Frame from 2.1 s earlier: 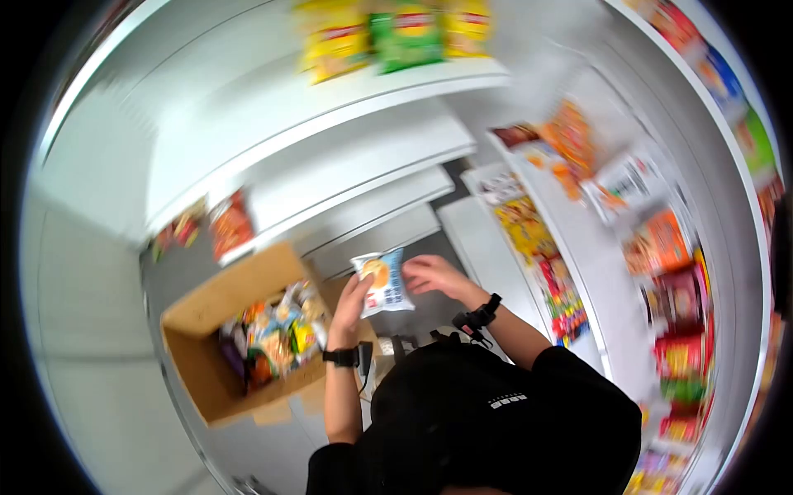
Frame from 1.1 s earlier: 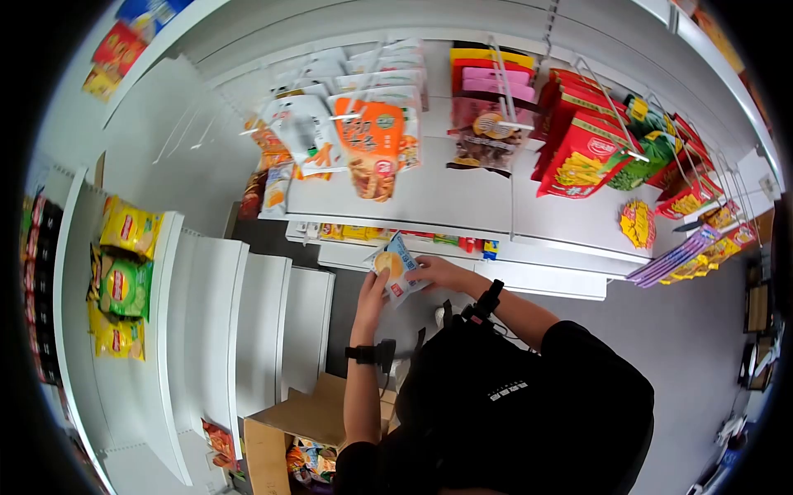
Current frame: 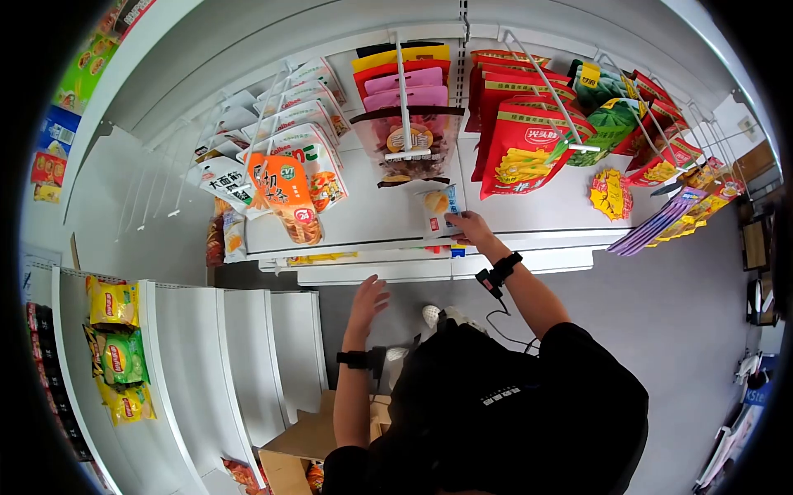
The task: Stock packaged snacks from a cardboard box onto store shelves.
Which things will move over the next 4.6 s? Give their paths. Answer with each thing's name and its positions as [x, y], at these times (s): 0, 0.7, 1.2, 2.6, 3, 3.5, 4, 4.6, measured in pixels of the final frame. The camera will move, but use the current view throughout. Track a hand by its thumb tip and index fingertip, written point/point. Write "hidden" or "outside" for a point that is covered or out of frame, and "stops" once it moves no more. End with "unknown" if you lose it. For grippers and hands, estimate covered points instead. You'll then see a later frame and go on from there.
right hand: [447, 216]/[451, 220] [456, 211]/[457, 220] [468, 209]/[467, 223] [322, 384]/[333, 387] [304, 436]/[316, 436] [281, 461]/[295, 464] [280, 470]/[294, 469] [306, 462]/[310, 457]

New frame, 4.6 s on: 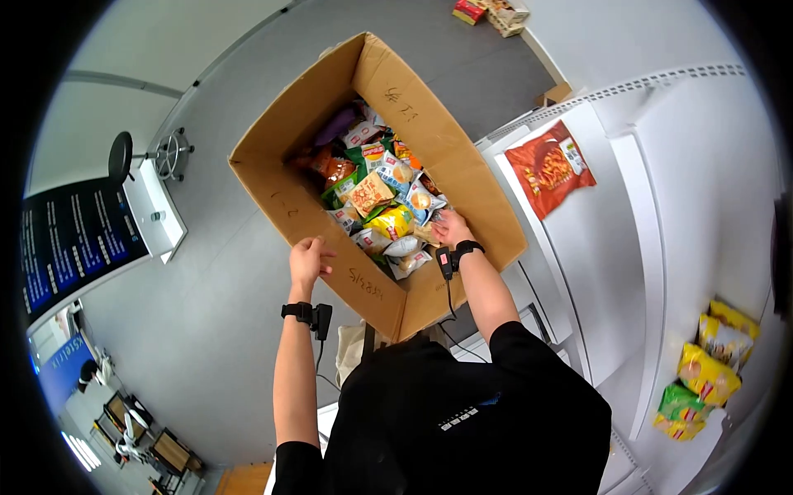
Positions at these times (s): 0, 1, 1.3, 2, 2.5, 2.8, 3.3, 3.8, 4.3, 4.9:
blue and white bread packet: [423, 202] [419, 205] [411, 212] [423, 267] [425, 355] [434, 387] [436, 452] outside outside outside
left hand: [320, 238]/[325, 242] [322, 239]/[326, 244] [322, 242]/[327, 245] [324, 250]/[330, 252] [336, 252]/[337, 257] [336, 250]/[337, 254] [398, 330]/[393, 327] outside/[417, 490] outside outside
right hand: [442, 209]/[440, 212] [431, 204]/[430, 206] [434, 217]/[431, 215] [455, 296]/[454, 291] [456, 388]/[457, 382] [456, 418]/[455, 412] [443, 471]/[443, 468] outside outside outside

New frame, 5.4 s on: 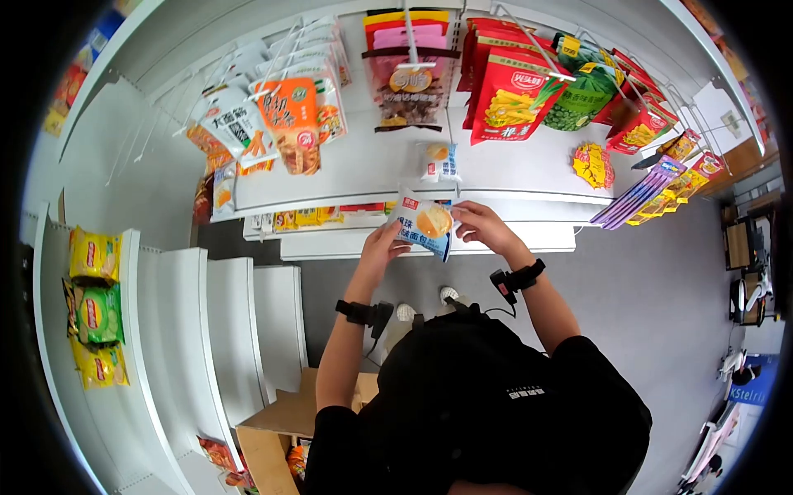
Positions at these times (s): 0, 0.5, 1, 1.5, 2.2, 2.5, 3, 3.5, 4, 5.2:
blue and white bread packet: [440, 162] [440, 162] [440, 162] [440, 162] [440, 162] [440, 162] [437, 155] [429, 153] [410, 149] [408, 143]
blue and white bread packet: [423, 224] [464, 185] [469, 203] [471, 207] [497, 192] [506, 177] [484, 161] [469, 159] [444, 149] [437, 142]
left hand: [395, 222]/[405, 225] [461, 200]/[458, 196] [471, 196]/[465, 187] [464, 198]/[462, 198] [499, 199]/[501, 194] [503, 197]/[504, 193] [429, 168]/[414, 154] [419, 167]/[411, 164] [401, 171]/[384, 163] [415, 162]/[405, 148]
right hand: [457, 211]/[450, 211] [489, 205]/[483, 202] [490, 185]/[485, 189] [500, 187]/[495, 200] [515, 189]/[501, 198] [522, 183]/[514, 184] [496, 157]/[496, 160] [478, 158]/[478, 156] [458, 159]/[461, 156] [445, 145]/[454, 136]

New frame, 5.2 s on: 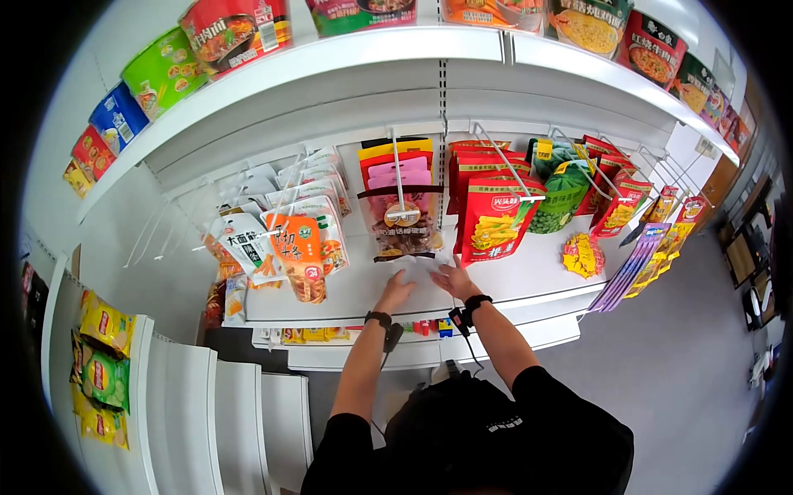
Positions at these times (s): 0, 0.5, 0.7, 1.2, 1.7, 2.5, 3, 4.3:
blue and white bread packet: [406, 266] [401, 261] [399, 259] [395, 255] stops
blue and white bread packet: [432, 264] [427, 258] [424, 256] [419, 251] stops
left hand: [413, 284]/[404, 270] [411, 324]/[411, 320] [402, 343]/[405, 339] [392, 426]/[394, 419] outside outside outside outside
right hand: [439, 267]/[448, 255] [440, 319]/[435, 301] [446, 312]/[438, 306] [463, 345]/[454, 344] [429, 402]/[422, 402] outside outside outside

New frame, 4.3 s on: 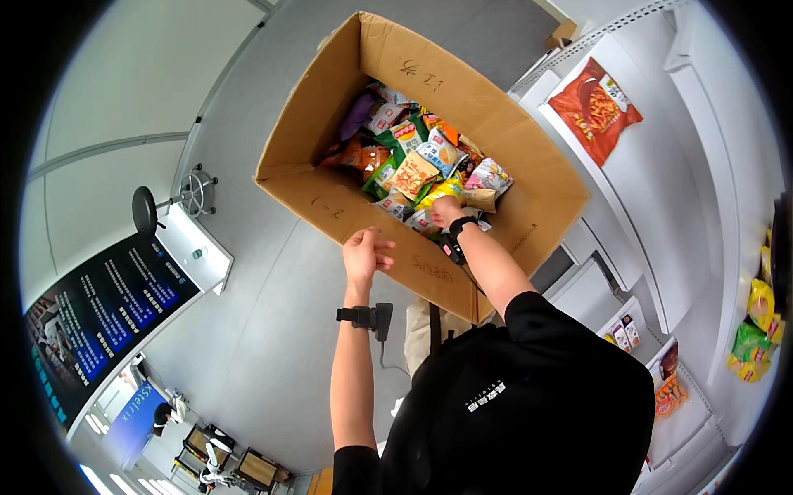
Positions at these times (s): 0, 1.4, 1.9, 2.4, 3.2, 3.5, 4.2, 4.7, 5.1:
blue and white bread packet: [424, 222] [457, 240] [479, 346] [541, 414] [539, 461] [533, 466] [546, 461] stops
left hand: [372, 230]/[381, 230] [391, 244]/[394, 239] [467, 358]/[479, 327] [532, 415]/[541, 398] [535, 467]/[538, 458] [527, 466]/[535, 450] [537, 453]/[543, 436] [533, 451]/[537, 434] [530, 442]/[532, 427]
right hand: [431, 203]/[432, 204] [484, 234]/[482, 236] [523, 352]/[520, 358] [568, 427]/[561, 424] [528, 474]/[532, 458] [524, 473]/[526, 464] [542, 467]/[540, 459] [534, 473]/[529, 461] [518, 467]/[517, 459]

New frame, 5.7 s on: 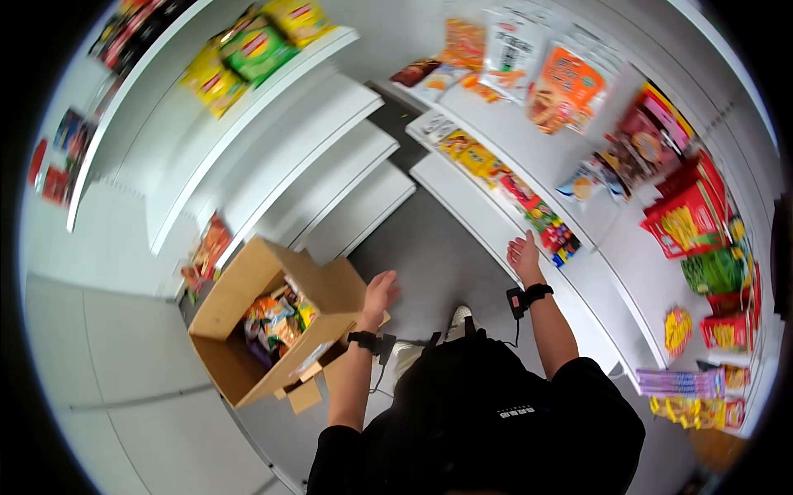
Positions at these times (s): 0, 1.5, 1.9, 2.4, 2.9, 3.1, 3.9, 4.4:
white snack packet: hidden [315, 308] [315, 308] [315, 308] [315, 308] [314, 310] [297, 301] [271, 302]
left hand: [391, 273]/[393, 273] [256, 356]/[262, 352] stops
right hand: [529, 230]/[514, 239] [305, 265]/[305, 275] [264, 257]/[268, 266] [271, 277]/[279, 285] [298, 293]/[306, 298] [302, 299]/[311, 301] [295, 296]/[297, 299] [269, 295]/[272, 296]

